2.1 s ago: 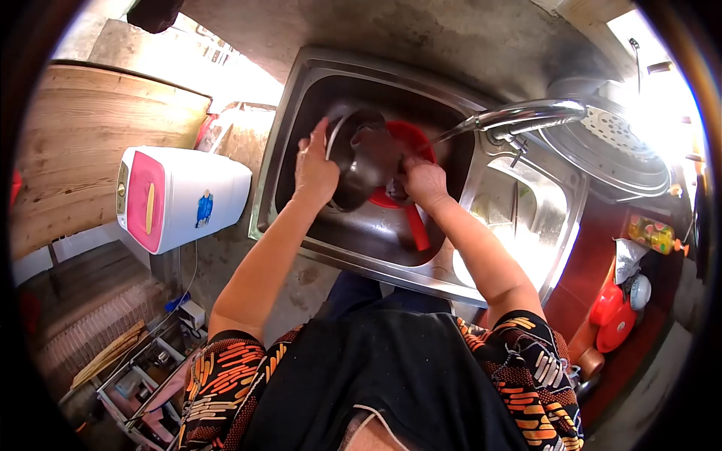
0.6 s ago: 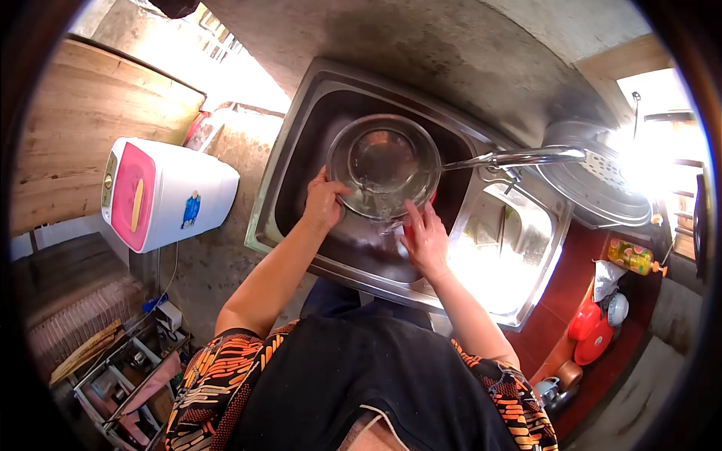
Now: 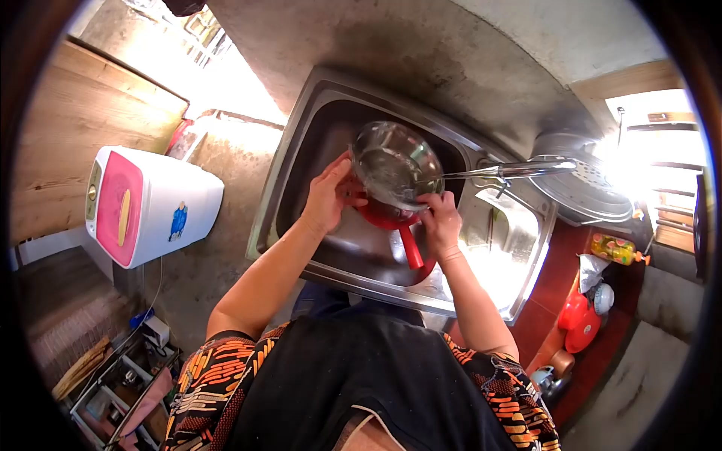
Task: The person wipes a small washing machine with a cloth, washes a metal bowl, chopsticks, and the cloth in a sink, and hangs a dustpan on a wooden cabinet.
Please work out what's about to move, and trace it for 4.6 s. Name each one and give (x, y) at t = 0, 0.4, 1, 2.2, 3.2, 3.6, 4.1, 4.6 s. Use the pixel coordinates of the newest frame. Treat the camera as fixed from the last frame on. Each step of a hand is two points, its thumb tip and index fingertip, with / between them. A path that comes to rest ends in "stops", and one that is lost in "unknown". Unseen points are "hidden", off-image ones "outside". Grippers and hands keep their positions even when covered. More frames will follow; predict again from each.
stainless steel bowl: (396, 165) (451, 180) (593, 338) (580, 413) (517, 417) (516, 415) (527, 423) hidden
bunch of dark chopsticks: hidden (324, 191) (324, 191) (324, 191) (324, 191) (324, 191) (324, 191) (339, 173)
left hand: (349, 169)/(355, 161) (344, 263)/(343, 247) (339, 256)/(339, 246) (385, 269)/(376, 259) (376, 263)/(370, 256) (379, 268)/(372, 262) (377, 257)/(374, 246) (326, 192)/(322, 187)
right hand: (422, 209)/(423, 203) (470, 213)/(449, 217) (535, 292)/(514, 284) (555, 371)/(543, 364) (503, 421)/(505, 415) (501, 417)/(500, 409) (521, 342)/(523, 338) (489, 221)/(497, 219)

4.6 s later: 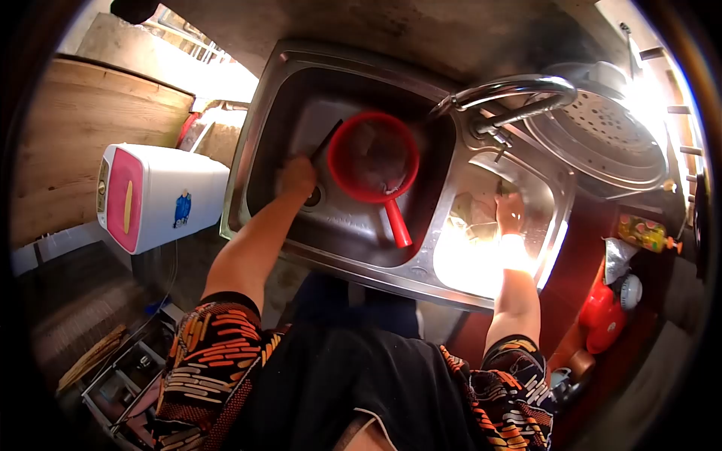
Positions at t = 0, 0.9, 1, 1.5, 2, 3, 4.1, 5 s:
bunch of dark chopsticks: (320, 147) (382, 135) (380, 142) (384, 140) (387, 138) hidden (334, 201) (347, 212)
grey and pink cloth: (381, 160) (381, 160) (381, 160) hidden hidden hidden (359, 146) (360, 170)
left hand: (307, 167)/(304, 163) (384, 155)/(385, 147) (382, 146)/(379, 136) (367, 101)/(386, 105) (371, 105)/(401, 117) (356, 124)/(375, 125) (338, 212)/(349, 216) (352, 192)/(357, 199)
right hand: (498, 196)/(508, 194) (386, 115)/(381, 108) (391, 127)/(390, 119) (380, 130)/(373, 109) (407, 123)/(406, 113) (359, 137)/(363, 118) (380, 170)/(375, 166) (347, 188)/(347, 180)

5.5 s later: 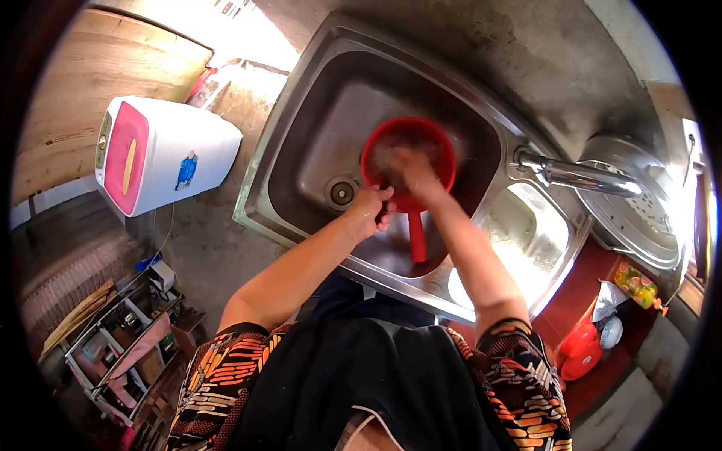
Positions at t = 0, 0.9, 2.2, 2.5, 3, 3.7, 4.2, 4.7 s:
bunch of dark chopsticks: (384, 194) (435, 167) (393, 199) (392, 186) (382, 203) (399, 204) (406, 206) (413, 208)
grey and pink cloth: (394, 161) (411, 166) (406, 172) (400, 147) (416, 151) (432, 212) (483, 257) (527, 265)
left hand: (391, 187)/(390, 194) (375, 202)/(365, 178) (396, 194)/(395, 200) (397, 195)/(394, 198) (387, 204)/(392, 209) (382, 188)/(395, 198) (489, 205)/(511, 226) (539, 254)/(549, 249)
right hand: (387, 161)/(387, 153) (447, 155)/(448, 148) (391, 189)/(391, 178) (393, 144)/(400, 138) (431, 160)/(441, 157) (464, 212)/(476, 203) (532, 207)/(537, 195) (555, 215)/(544, 204)

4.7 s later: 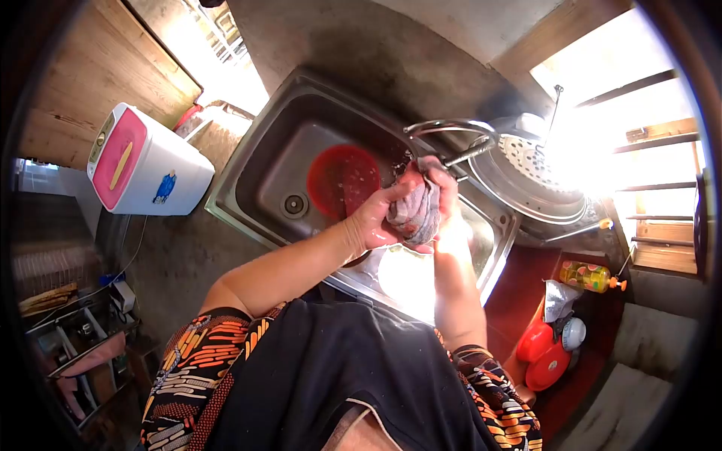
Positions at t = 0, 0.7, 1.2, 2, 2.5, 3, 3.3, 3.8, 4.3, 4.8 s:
bunch of dark chopsticks: (345, 210) (345, 210) (345, 210) (345, 210) (345, 210) (347, 175) (366, 189) (394, 293) outside (248, 434)
grey and pink cloth: (414, 205) (406, 194) (422, 209) (353, 153) (229, 194) (233, 180) (272, 185) (273, 217) (330, 324) (360, 373)
left hand: (414, 186)/(432, 193) (408, 207)/(422, 207) (430, 202)/(439, 213) (352, 175)/(342, 151) (235, 217)/(233, 199) (230, 188)/(237, 182) (266, 183)/(272, 177) (272, 211)/(274, 210) (338, 312)/(332, 315) (364, 370)/(366, 370)
right hand: (433, 171)/(424, 166) (422, 183)/(441, 144) (443, 169)/(436, 179) (362, 118)/(354, 130) (326, 170)/(327, 175) (340, 172)/(341, 170) (351, 179)/(362, 183) (415, 291)/(412, 291) outside (258, 450)/(253, 446)

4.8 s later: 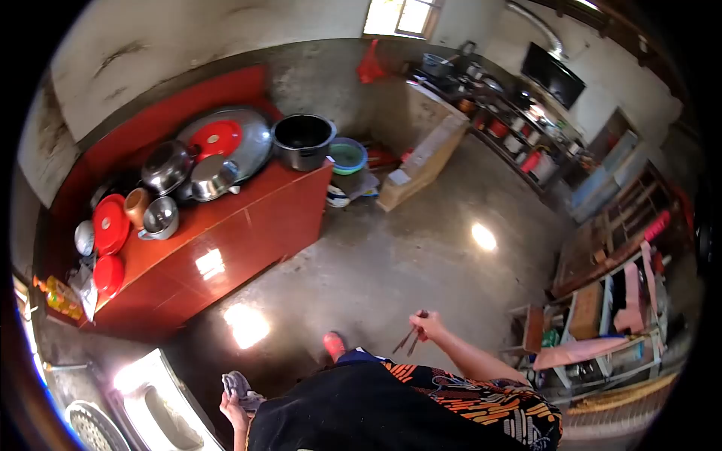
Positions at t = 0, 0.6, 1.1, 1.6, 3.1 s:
bunch of dark chopsticks: (411, 335) (472, 381) hidden hidden (668, 207)
grey and pink cloth: (240, 391) (307, 310) (390, 277) (416, 221) (540, 200)
left hand: (235, 393)/(235, 388) (296, 302)/(297, 299) (377, 263)/(373, 269) (422, 205)/(421, 209) (544, 204)/(544, 205)
right hand: (410, 318)/(413, 324) (479, 368)/(478, 374) (545, 313)/(541, 317) (517, 341)/(513, 346) (673, 200)/(673, 207)

